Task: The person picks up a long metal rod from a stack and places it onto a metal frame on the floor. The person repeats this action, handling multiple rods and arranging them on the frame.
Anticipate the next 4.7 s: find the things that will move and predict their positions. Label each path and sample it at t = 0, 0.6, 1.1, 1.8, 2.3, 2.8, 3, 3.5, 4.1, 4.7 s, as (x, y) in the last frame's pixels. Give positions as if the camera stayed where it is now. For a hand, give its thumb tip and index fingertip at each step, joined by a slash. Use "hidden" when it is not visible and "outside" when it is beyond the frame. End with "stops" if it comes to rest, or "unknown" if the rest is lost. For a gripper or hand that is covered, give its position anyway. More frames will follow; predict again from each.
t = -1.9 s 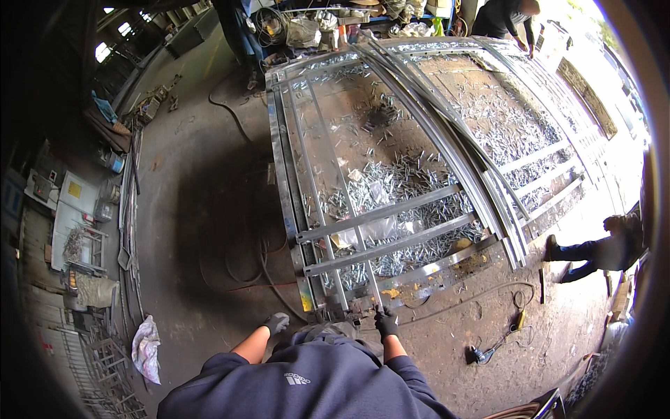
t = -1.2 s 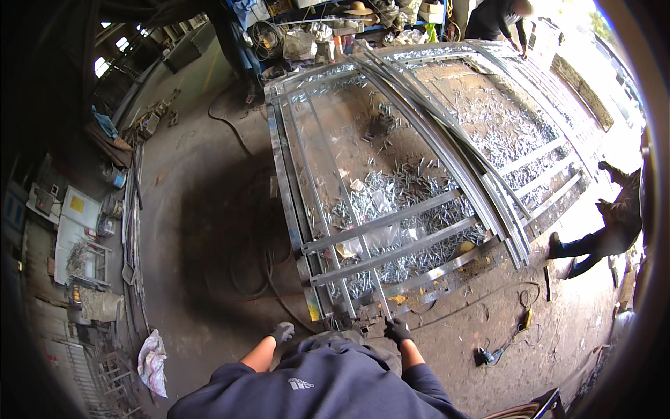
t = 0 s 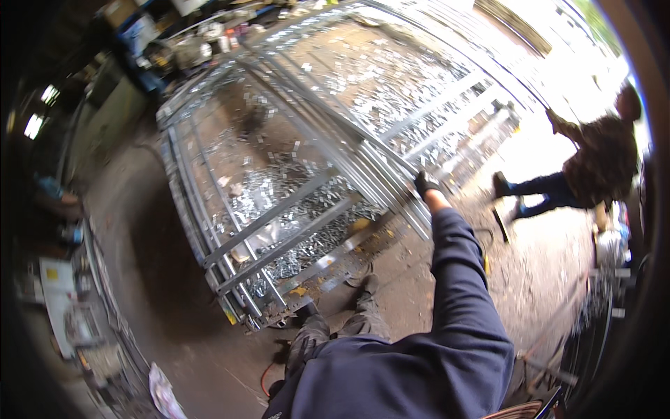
long metal rod: (340, 118) (335, 230) (365, 320) (347, 342) (339, 340) (344, 336) (340, 333) (321, 301) (266, 216) (250, 193)
left hand: (282, 360)/(285, 363) (301, 313)/(303, 316) (363, 295)/(371, 300) (321, 292)/(324, 294) (319, 294)/(322, 296) (301, 308)/(307, 308) (283, 317)/(287, 320) (258, 321)/(259, 324) (253, 340)/(256, 345) (249, 338)/(250, 341)
right hand: (412, 181)/(416, 174) (424, 366)/(431, 368) (404, 401)/(404, 407) (408, 411)/(408, 415) (402, 416)/outside (395, 396)/(393, 397) (396, 395)/(393, 396) (385, 375)/(383, 377) (326, 302)/(333, 289) (316, 287)/(316, 288)

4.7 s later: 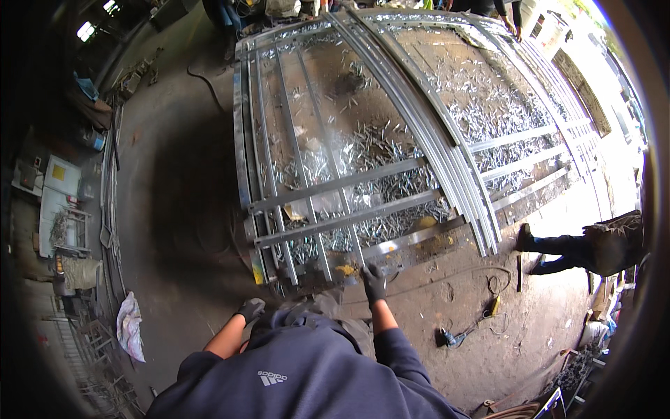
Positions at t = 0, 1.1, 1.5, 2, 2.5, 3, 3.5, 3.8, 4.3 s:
long metal rod: hidden hidden hidden hidden hidden (397, 109) (392, 153) (400, 246) (404, 309)
left hand: (265, 304)/(264, 307) (266, 290)/(265, 298) (267, 296)/(268, 299) (267, 297)/(269, 301) (267, 300)/(269, 306) (277, 317)/(280, 317) (297, 312)/(298, 315) (369, 291)/(369, 282) (396, 266)/(402, 273)
right hand: (365, 270)/(362, 272) (364, 278)/(360, 284) (364, 285)/(362, 292) (359, 274)/(358, 279) (360, 266)/(362, 267) (440, 199)/(442, 193) (428, 294)/(430, 295) (430, 381)/(432, 382) (422, 404)/(420, 406)

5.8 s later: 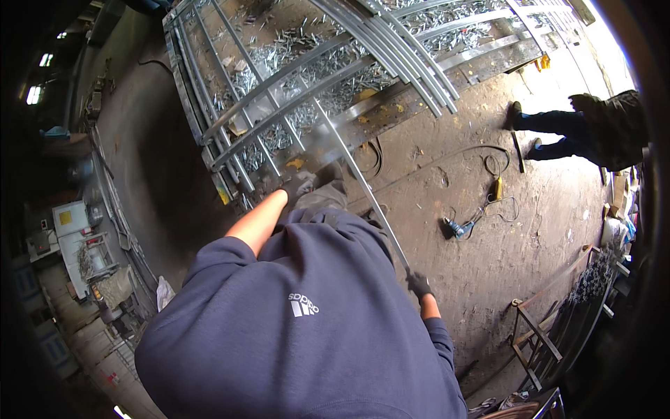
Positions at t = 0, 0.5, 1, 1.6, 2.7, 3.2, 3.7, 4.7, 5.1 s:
long metal rod: (358, 176) (339, 139) (303, 81) (279, 48) (275, 54) stops
long metal rod: hidden hidden hidden hidden (319, 2) (307, 8) (367, 98) (396, 168) (395, 180)
left hand: (312, 181)/(314, 179) (265, 222)/(264, 225) (255, 208)/(258, 210) (256, 201)/(259, 203) (262, 202)/(262, 204) (282, 226)/(284, 231) (308, 209)/(309, 213) (363, 112)/(375, 119) (364, 121)/(368, 124)
right hand: (409, 274)/(407, 280) (388, 228)/(389, 234) (354, 164)/(357, 163) (338, 142)/(338, 146) (389, 82)/(394, 74) (372, 93)/(376, 94) (443, 241)/(437, 244) (457, 310)/(455, 318) (451, 324)/(447, 330)

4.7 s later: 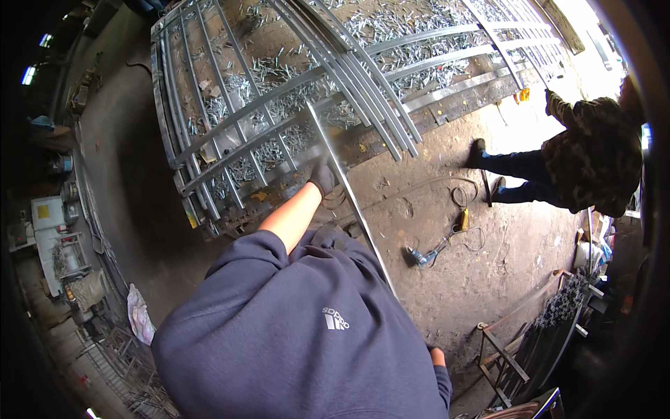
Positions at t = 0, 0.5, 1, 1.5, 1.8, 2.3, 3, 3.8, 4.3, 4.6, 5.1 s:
long metal rod: (354, 206) (354, 216) (359, 226) (360, 225) (364, 225) (353, 207) (339, 179) (304, 108) (281, 66) (278, 60) (278, 60)
left hand: (326, 151)/(337, 157) (327, 158)/(331, 160) (334, 171)/(334, 169) (297, 210)/(295, 207) (286, 211)/(287, 213) (278, 208)/(278, 206) (245, 226)/(247, 229) (239, 220)/(241, 224) (248, 240)/(248, 242) (234, 224)/(236, 224) (232, 223)/(236, 227)
right hand: (411, 339)/(410, 346) (406, 351)/(403, 356) (408, 341)/(406, 339) (408, 315)/(407, 321) (409, 311)/(411, 321) (397, 296)/(396, 305) (393, 292)/(391, 297) (341, 166)/(344, 156) (339, 180)/(336, 183) (339, 177)/(337, 185) (334, 163)/(336, 173)

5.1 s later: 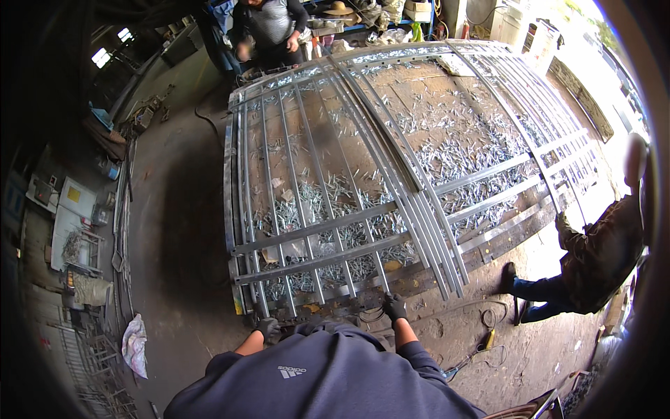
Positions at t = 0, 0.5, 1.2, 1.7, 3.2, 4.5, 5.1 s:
long metal rod: hidden (376, 165) (387, 169) (419, 282) (422, 327) (382, 197) (376, 165)
left hand: (276, 321)/(279, 324) (288, 339)/(289, 338) (307, 340)/(308, 340) (380, 302)/(382, 297) (409, 283)/(406, 283) (311, 331)/(309, 329) (315, 330)/(315, 329)
right hand: (387, 291)/(387, 300) (408, 252)/(413, 249) (421, 268)/(422, 262) (450, 409)/(453, 411) (442, 404)/(438, 414) (418, 320)/(418, 319) (415, 283)/(410, 293)

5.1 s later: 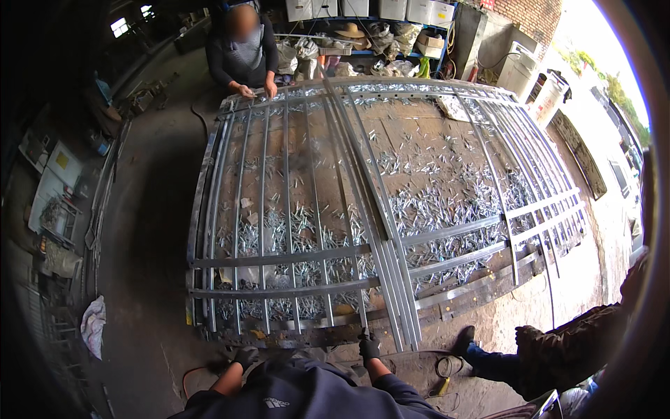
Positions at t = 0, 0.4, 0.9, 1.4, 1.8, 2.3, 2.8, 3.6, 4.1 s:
long metal rod: (347, 204) (348, 208) (340, 209) (328, 216) stops
bundle of metal rods: (374, 209) (374, 209) (374, 209) (374, 209) (374, 209) (365, 214) (359, 208) (421, 196) (432, 209)
left hand: (260, 355)/(260, 354) (261, 359)/(262, 358) (266, 348)/(267, 349) (286, 364)/(288, 362) (332, 323)/(330, 316) (358, 291)/(348, 277) (370, 222)/(357, 219) (420, 223)/(413, 209) (385, 335)/(381, 325)
right hand: (365, 330)/(360, 338) (365, 332)/(360, 337) (361, 319)/(355, 324) (344, 334)/(350, 330) (388, 265)/(392, 257) (394, 229)/(397, 225) (413, 324)/(422, 312) (459, 290)/(470, 273) (426, 304)/(430, 297)

